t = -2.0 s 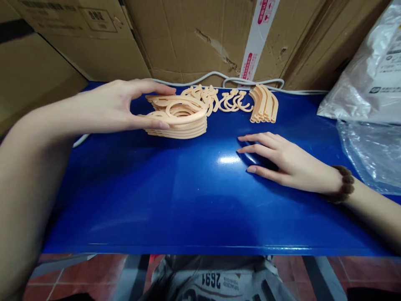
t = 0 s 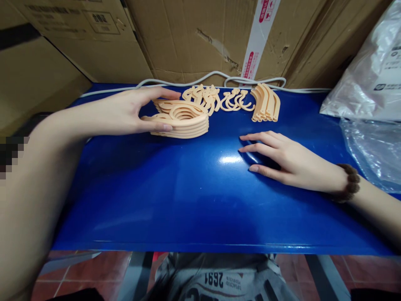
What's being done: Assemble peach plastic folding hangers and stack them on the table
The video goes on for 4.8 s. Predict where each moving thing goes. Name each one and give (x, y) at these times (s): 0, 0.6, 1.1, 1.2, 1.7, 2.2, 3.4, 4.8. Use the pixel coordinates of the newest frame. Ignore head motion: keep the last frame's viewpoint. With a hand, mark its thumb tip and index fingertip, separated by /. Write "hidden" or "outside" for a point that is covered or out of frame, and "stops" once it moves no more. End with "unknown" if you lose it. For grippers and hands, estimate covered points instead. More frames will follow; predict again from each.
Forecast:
peach curved hanger arm: hidden hidden hidden hidden hidden hidden (275, 102) (218, 193)
left hand: (176, 125)/(177, 96) (183, 130)/(180, 85) (166, 108)/(164, 94) (167, 108)/(164, 93) (162, 104)/(163, 92) (166, 105)/(164, 91) (229, 170)/(235, 147) (232, 171)/(241, 157)
right hand: (252, 170)/(240, 154) (252, 170)/(240, 153) (251, 169)/(239, 153) (252, 169)/(239, 153) (251, 169)/(240, 153) (251, 170)/(240, 155) (285, 108)/(282, 101) (228, 214)/(214, 188)

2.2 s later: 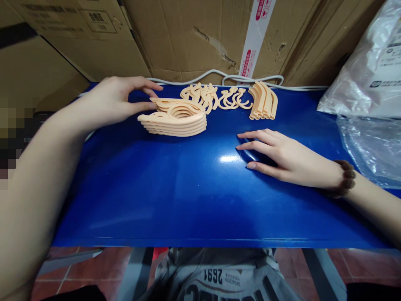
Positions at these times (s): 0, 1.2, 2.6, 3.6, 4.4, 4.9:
peach curved hanger arm: hidden (272, 100) (216, 190) (223, 166) (230, 158) (218, 161)
peach large hanger hook: hidden hidden hidden (242, 96) (238, 96) (256, 116)
left hand: (163, 103)/(161, 90) (226, 167)/(232, 145) (229, 167)/(238, 154) (229, 172)/(226, 156) (240, 157)/(222, 148) (224, 157)/(222, 156)
right hand: (249, 167)/(237, 152) (283, 106)/(280, 99) (226, 209)/(212, 185) (246, 94)/(239, 97) (231, 111)/(238, 114) (245, 129)/(249, 128)

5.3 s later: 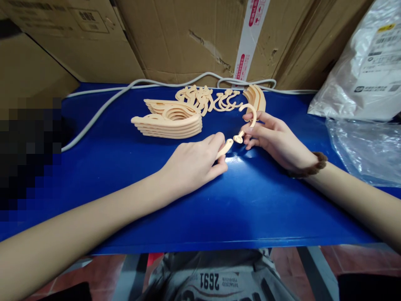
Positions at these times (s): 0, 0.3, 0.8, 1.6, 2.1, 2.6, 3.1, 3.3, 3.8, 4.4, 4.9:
peach curved hanger arm: (210, 159) (206, 156) (201, 156) (208, 158) (209, 157) (209, 156) (208, 154) (208, 153) (206, 152) stops
peach large hanger hook: (252, 118) (251, 120) (250, 120) (248, 126) (247, 129) (248, 127) stops
left hand: (219, 155)/(217, 154) (219, 155)/(218, 152) (222, 152)/(217, 151) (230, 158)/(227, 155) (234, 161)/(229, 161) (234, 159)/(226, 159) (235, 156)/(223, 155) (236, 155)/(224, 156) (236, 154)/(224, 156) (235, 155)/(219, 155) (234, 156)/(219, 155)
right hand: (242, 129)/(243, 119) (242, 131)/(242, 116) (242, 132)/(240, 114) (244, 138)/(235, 115) (244, 142)/(231, 111) (244, 139)/(232, 111) (246, 139)/(233, 110) (247, 137)/(234, 109) (244, 139)/(234, 111) stops

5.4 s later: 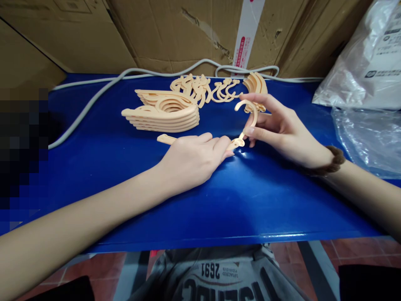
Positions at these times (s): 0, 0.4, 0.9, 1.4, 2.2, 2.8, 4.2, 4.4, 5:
peach curved hanger arm: (200, 147) (201, 148) (200, 148) (203, 158) (205, 164) (205, 166) (197, 163) stops
peach large hanger hook: (254, 115) (254, 117) (252, 120) (251, 119) (244, 121) (243, 122) (230, 117) (229, 117) (230, 120)
peach curved hanger arm: hidden hidden hidden (266, 86) (264, 90) (263, 90) (258, 147) (257, 151) (255, 153)
left hand: (233, 149)/(219, 149) (231, 148)/(216, 152) (229, 149)/(212, 153) (235, 153)/(231, 154) (236, 147)/(230, 155) (234, 146)/(230, 155) (227, 139)/(229, 142) stops
right hand: (243, 133)/(238, 99) (242, 134)/(235, 101) (241, 135)/(233, 107) (239, 133)/(234, 103) (252, 77)/(271, 66) (265, 84)/(267, 73) (246, 149)/(236, 146) (245, 152)/(234, 148) (240, 154)/(232, 144)

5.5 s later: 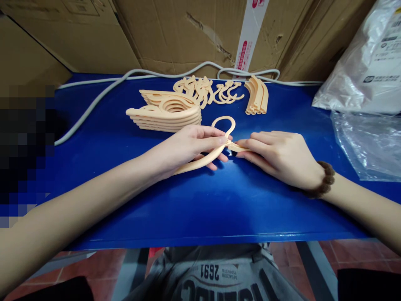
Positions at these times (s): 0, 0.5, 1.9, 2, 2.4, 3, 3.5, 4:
peach large hanger hook: (232, 124) (230, 123) (243, 130) (244, 129) (243, 129) (243, 132) stops
peach curved hanger arm: (256, 153) (254, 156) (258, 162) (258, 162) (258, 162) (259, 153) (254, 139) (253, 138)
left hand: (231, 140)/(234, 143) (231, 144)/(230, 146) (234, 153)/(237, 152) (234, 154)/(237, 153) (234, 154)/(237, 155) (233, 156)/(235, 157) stops
right hand: (240, 154)/(236, 147) (239, 158)/(233, 151) (243, 166)/(232, 163) (243, 166)/(232, 163) (243, 166)/(232, 162) (243, 163)/(253, 152) (242, 164)/(248, 131) (249, 152)/(244, 141)

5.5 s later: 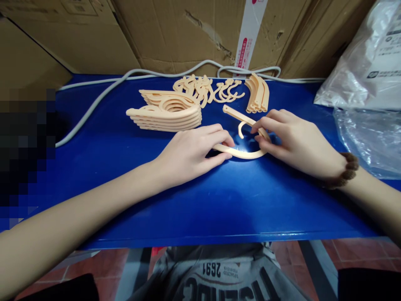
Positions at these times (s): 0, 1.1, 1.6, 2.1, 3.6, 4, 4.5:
peach curved hanger arm: (234, 152) (241, 151) (238, 150) (239, 155) (251, 153) (253, 152) (251, 155)
peach large hanger hook: (245, 125) (243, 131) (244, 129) (245, 130) (255, 128) (258, 125) (256, 123)
peach curved hanger arm: (251, 122) (244, 127) (246, 125) (248, 125) (260, 124) (262, 120) (261, 117)
peach small hanger clip: hidden hidden (178, 82) (179, 87) (222, 141) (217, 150) (224, 149)
left hand: (229, 153)/(231, 149) (230, 151)/(228, 146) (179, 65)/(178, 70) (189, 86)/(175, 85) (221, 141)/(216, 145) (225, 149)/(219, 156) (220, 150)/(215, 158)
right hand: (259, 138)/(252, 135) (260, 132)/(260, 133) (241, 154)/(238, 149) (241, 159)/(243, 158) (249, 157)/(250, 157) (244, 159)/(242, 150) (244, 160)/(236, 151)

